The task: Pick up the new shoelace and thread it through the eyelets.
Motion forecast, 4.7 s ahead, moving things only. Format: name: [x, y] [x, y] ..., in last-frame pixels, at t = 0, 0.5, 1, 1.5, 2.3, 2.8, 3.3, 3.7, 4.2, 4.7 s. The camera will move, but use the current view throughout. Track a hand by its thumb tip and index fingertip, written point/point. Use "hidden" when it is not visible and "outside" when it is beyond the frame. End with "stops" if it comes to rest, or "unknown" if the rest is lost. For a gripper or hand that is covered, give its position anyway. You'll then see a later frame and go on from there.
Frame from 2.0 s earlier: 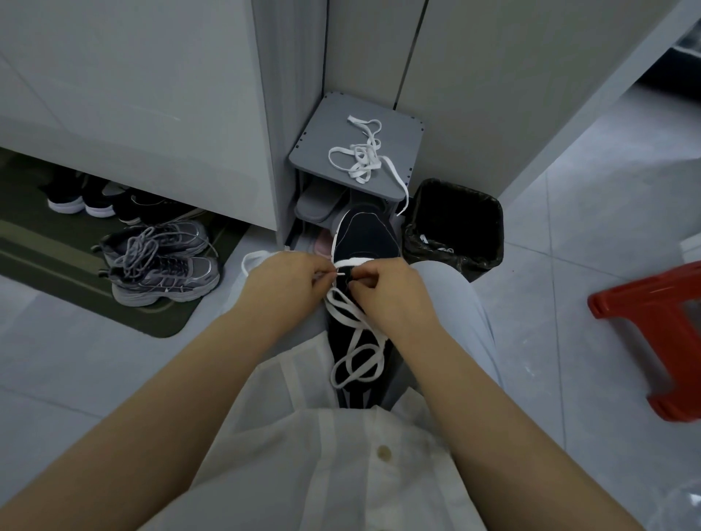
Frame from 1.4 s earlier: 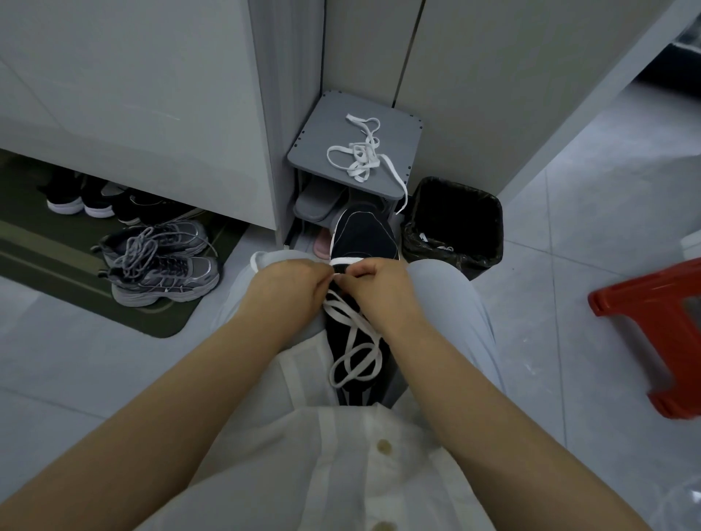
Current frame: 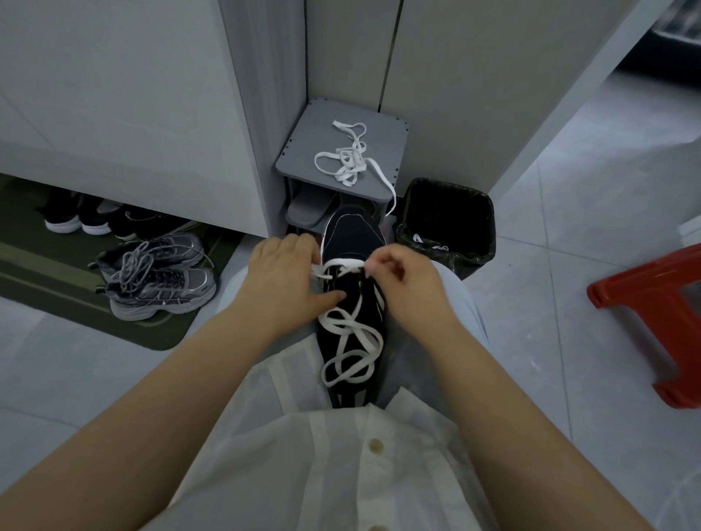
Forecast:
white flat shoelace: [348, 326] [350, 324] [355, 324] [349, 324] [348, 323] [353, 317] [356, 320] [376, 278] [364, 280] [354, 275]
left hand: [342, 287]/[317, 261] [336, 280]/[328, 238] [349, 265]/[344, 260] [328, 239]/[324, 258] [311, 245]/[313, 251] [321, 270]/[307, 280] [338, 267]/[337, 253] [348, 340]/[351, 317] [225, 236]/[254, 229] [355, 324]/[336, 304]
right hand: [369, 261]/[365, 268] [380, 301]/[379, 291] [387, 250]/[383, 261] [351, 289]/[354, 277] [355, 289]/[357, 281] [402, 276]/[403, 283] [457, 260]/[456, 269] [435, 284]/[429, 278] [457, 308]/[439, 291] [400, 307]/[393, 299]

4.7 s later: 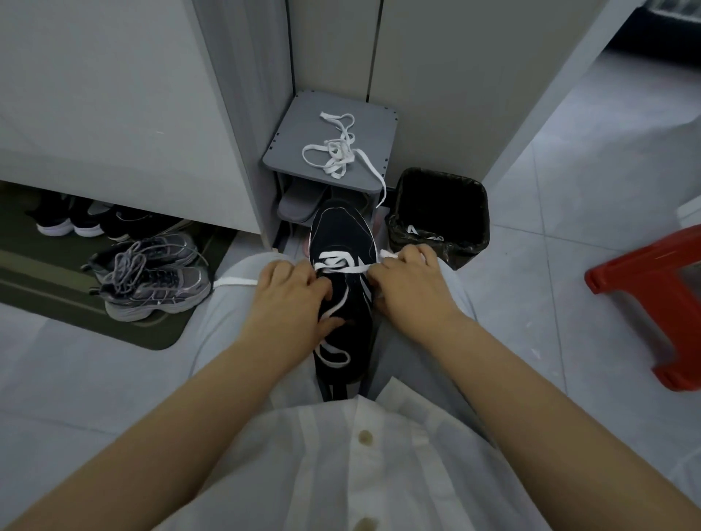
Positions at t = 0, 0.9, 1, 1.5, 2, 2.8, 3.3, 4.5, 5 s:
white flat shoelace: [342, 267] [337, 262] [337, 261] [335, 261] [339, 262] [350, 260] [349, 261] [307, 273] [360, 278]
left hand: [344, 317]/[324, 298] [342, 286]/[343, 274] [345, 283]/[344, 269] [334, 287]/[330, 294] [305, 258]/[298, 267] [347, 291]/[340, 276] [336, 273]/[333, 277] [301, 222]/[284, 255] [326, 267]/[319, 254]
right hand: [390, 299]/[383, 291] [352, 269]/[357, 268] [349, 272]/[353, 272] [356, 266]/[361, 253] [394, 230]/[385, 230] [441, 204]/[427, 188] [428, 237]/[417, 222] [320, 304]/[319, 289] [428, 315]/[447, 328]

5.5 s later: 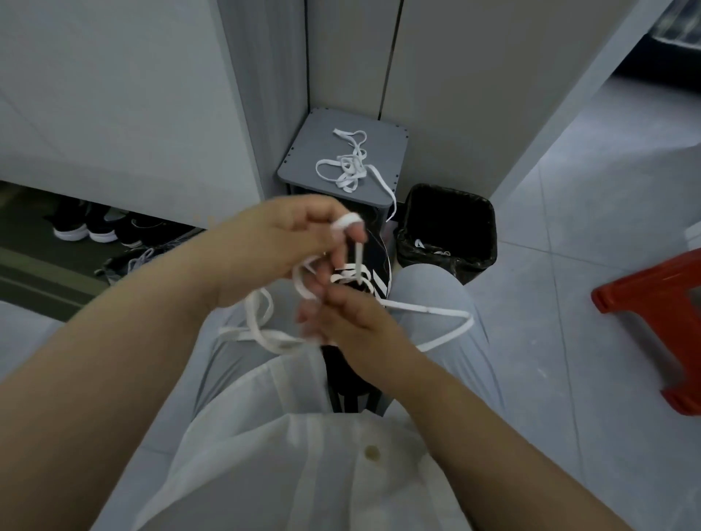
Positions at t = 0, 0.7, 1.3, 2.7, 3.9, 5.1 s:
white flat shoelace: [353, 278] [337, 342] [341, 286] [341, 275] [365, 289] [348, 292]
left hand: [344, 236]/[367, 246] [347, 277]/[371, 262] [286, 282]/[284, 283] [330, 284]/[324, 290] [325, 267]/[324, 261] [287, 274]/[281, 277]
right hand: [299, 307]/[294, 320] [353, 291]/[342, 295] [375, 281]/[356, 274] [340, 295]/[334, 292] [507, 215]/[517, 221] [353, 297]/[353, 286]

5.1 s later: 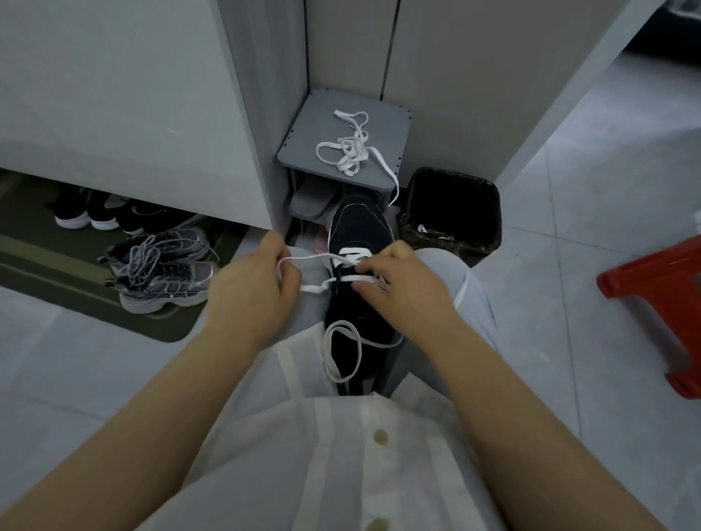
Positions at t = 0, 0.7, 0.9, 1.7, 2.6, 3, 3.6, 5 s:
white flat shoelace: [348, 276] [371, 284] [360, 278] [374, 277] [374, 275] [364, 270] [363, 262] [362, 270]
black sneaker with white stripes: [356, 293] [364, 292] [362, 293] [363, 292] [369, 289] stops
left hand: [287, 257]/[281, 260] [340, 277]/[327, 286] [342, 279]/[337, 276] [334, 269]/[324, 277] [312, 261]/[326, 263] [258, 238]/[253, 256] [415, 330]/[420, 304] [464, 381]/[463, 385]
right hand: [354, 281]/[354, 270] [428, 274]/[433, 281] [377, 284]/[384, 280] [402, 269]/[401, 282] [479, 274]/[476, 241] [470, 254]/[468, 280] [456, 250]/[469, 257] [403, 294]/[398, 318]

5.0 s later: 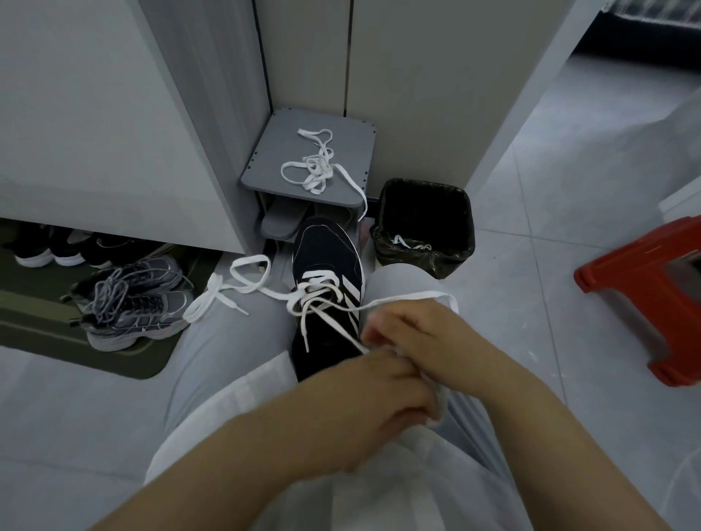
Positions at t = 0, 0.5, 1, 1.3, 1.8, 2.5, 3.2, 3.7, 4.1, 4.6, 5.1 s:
white flat shoelace: [320, 298] [319, 293] [334, 289] [338, 287] [334, 287] [326, 288] stops
left hand: [429, 409]/[431, 412] [316, 331]/[337, 327] [319, 322]/[333, 298] [342, 314]/[334, 281] [340, 322]/[325, 298] [346, 318]/[335, 304] [344, 322]/[335, 306] [342, 323]/[334, 305] [330, 321]/[336, 302] [338, 323]/[334, 307] [341, 329]/[336, 307]
right hand: [365, 319]/[362, 344] [398, 240]/[385, 235] [333, 347]/[319, 340] [377, 291]/[366, 305] [353, 316]/[346, 295] [359, 302]/[351, 298] [348, 309]/[343, 306] [349, 305]/[351, 315] [351, 308]/[350, 322] [349, 307]/[351, 315] [350, 316]/[345, 321]

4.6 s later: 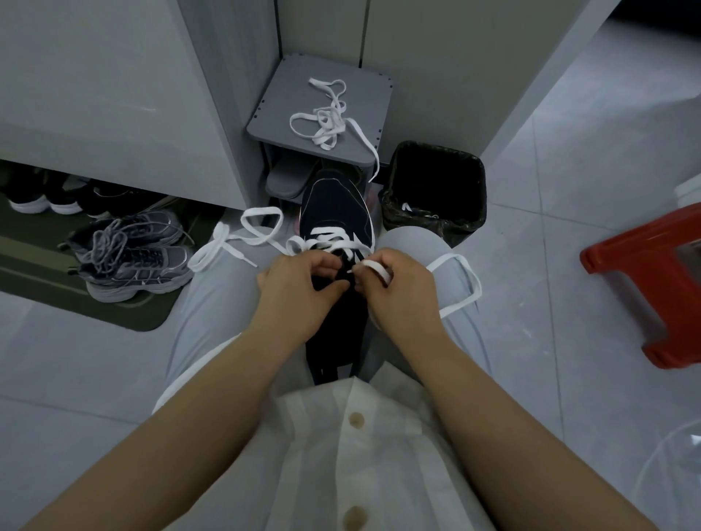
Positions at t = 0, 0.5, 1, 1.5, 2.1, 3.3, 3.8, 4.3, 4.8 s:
white flat shoelace: [337, 242] [339, 244] [336, 244] [321, 253] [324, 252] [319, 251] [308, 252] [337, 259] [324, 220]
black sneaker with white stripes: [337, 274] [338, 275] [339, 274] [331, 279] [331, 279] [331, 279] [323, 282] [316, 293] [316, 293]
left hand: [347, 281]/[344, 264] [350, 287]/[347, 264] [339, 276]/[340, 266] [221, 222]/[215, 237] [122, 150]/[100, 159] [247, 217]/[233, 244] [242, 247]/[206, 279] [308, 258]/[297, 247] [351, 139]/[387, 115]
right hand: [359, 265]/[360, 273] [360, 275]/[355, 279] [359, 272]/[355, 285] [349, 242]/[353, 252] [409, 242]/[413, 240] [342, 275]/[376, 271] [341, 287]/[326, 267] [454, 261]/[487, 296] [284, 248]/[273, 255]

